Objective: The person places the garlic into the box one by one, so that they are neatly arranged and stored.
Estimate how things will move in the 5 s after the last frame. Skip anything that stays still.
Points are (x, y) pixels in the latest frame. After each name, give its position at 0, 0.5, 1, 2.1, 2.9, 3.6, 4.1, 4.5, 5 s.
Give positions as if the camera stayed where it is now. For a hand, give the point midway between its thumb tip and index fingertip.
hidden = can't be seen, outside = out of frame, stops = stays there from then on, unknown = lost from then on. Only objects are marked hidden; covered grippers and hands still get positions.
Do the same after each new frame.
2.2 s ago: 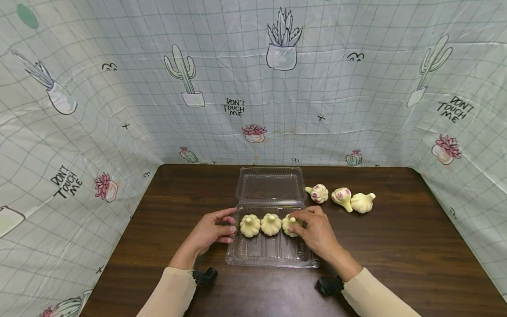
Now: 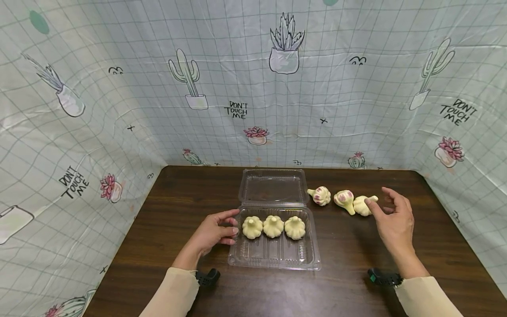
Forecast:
garlic bulb: (364, 205) (364, 205) (364, 204) (372, 205) (364, 206) (336, 210) (319, 214) (303, 219) (284, 229)
right hand: (374, 193) (372, 198) (365, 197) (369, 200) (365, 200) (340, 205) (321, 209) (305, 213) (284, 221)

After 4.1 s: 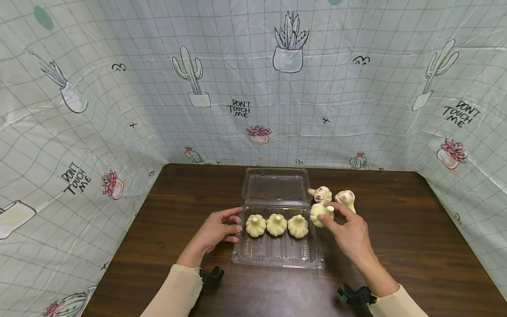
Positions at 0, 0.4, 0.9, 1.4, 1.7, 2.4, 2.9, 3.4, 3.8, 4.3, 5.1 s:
garlic bulb: (321, 214) (305, 218) (285, 228) (265, 241) (260, 244) (256, 247) (255, 247) (256, 242) stops
right hand: (323, 208) (307, 213) (286, 220) (265, 234) (259, 237) (254, 242) (255, 241) (257, 237) (263, 227) (301, 199) (349, 190)

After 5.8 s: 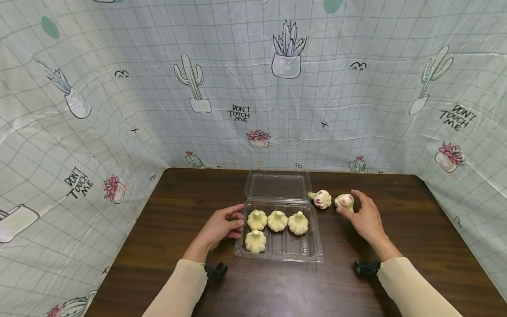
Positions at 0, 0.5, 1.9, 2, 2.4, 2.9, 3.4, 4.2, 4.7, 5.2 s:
purple-streaked garlic bulb: (345, 203) (345, 202) (348, 203) (348, 203) (348, 206) (339, 207) (324, 212) (293, 227) (281, 238) (278, 242)
right hand: (345, 198) (343, 198) (348, 197) (348, 197) (347, 199) (339, 202) (326, 206) (293, 222) (281, 232) (277, 236)

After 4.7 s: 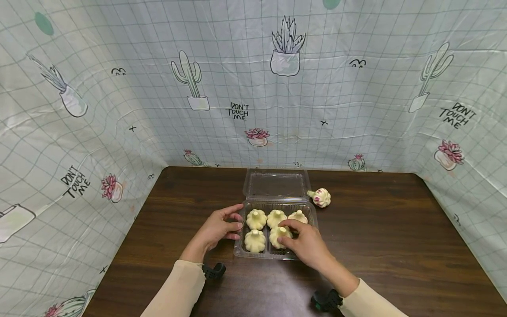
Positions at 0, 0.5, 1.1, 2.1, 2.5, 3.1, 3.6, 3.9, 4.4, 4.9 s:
right hand: (280, 231) (276, 235) (275, 237) (275, 234) (292, 212) (319, 187) (317, 190) (319, 191) (328, 194) (327, 193)

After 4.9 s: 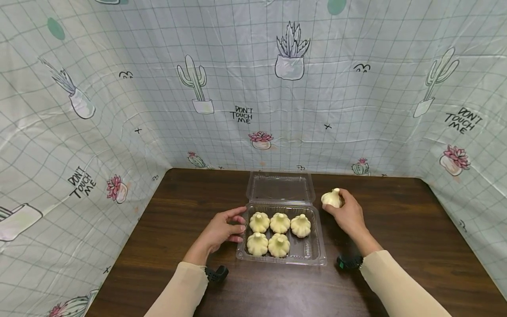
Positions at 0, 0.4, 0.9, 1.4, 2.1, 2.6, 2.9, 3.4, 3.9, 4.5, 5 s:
purple-streaked garlic bulb: (332, 200) (331, 203) (331, 206) (328, 207) (316, 218) (304, 233) (300, 239) (300, 243) stops
right hand: (330, 197) (331, 197) (333, 199) (331, 200) (316, 212) (303, 227) (300, 232) (299, 236) (298, 239) stops

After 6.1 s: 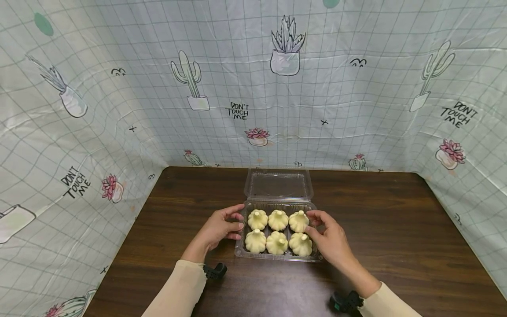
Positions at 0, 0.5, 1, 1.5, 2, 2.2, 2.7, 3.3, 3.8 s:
right hand: (308, 219) (316, 209) (315, 205) (314, 204) (312, 204) (312, 203) (312, 203) (313, 208) (315, 209)

